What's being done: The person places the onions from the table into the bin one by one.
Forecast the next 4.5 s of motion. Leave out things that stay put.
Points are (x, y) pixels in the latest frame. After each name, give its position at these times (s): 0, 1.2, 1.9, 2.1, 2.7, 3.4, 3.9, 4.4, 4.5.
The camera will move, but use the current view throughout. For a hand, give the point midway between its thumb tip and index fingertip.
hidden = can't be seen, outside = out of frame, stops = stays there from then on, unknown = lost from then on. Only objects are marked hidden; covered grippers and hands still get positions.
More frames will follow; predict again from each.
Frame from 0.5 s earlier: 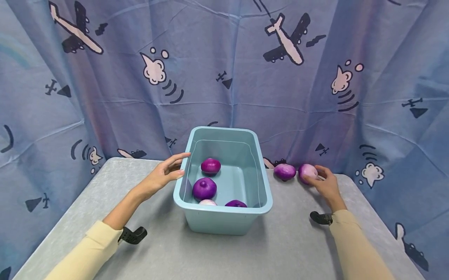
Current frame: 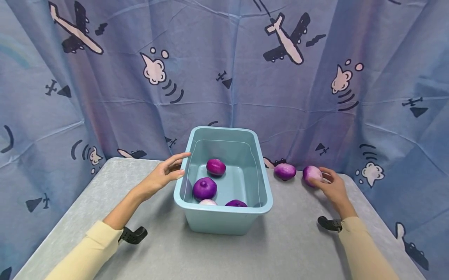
purple and white onion: (312, 176) (312, 175) (303, 174) (300, 171) (285, 161) (257, 160) (224, 183) stops
right hand: (321, 173) (324, 174) (314, 172) (312, 169) (297, 158) (272, 159) (271, 159) (294, 166) (299, 168)

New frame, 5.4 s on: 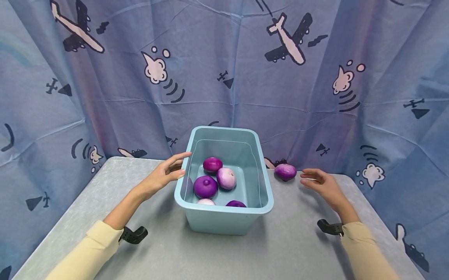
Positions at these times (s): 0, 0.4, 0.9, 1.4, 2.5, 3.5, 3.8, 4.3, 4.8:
light purple oval onion: (285, 172) (285, 172) (285, 172) (285, 172) (296, 171) (301, 174) (301, 173) (295, 166) (283, 159)
right hand: (308, 176) (306, 172) (301, 169) (295, 169) (306, 169) (312, 174) (311, 172) (306, 165) (295, 158)

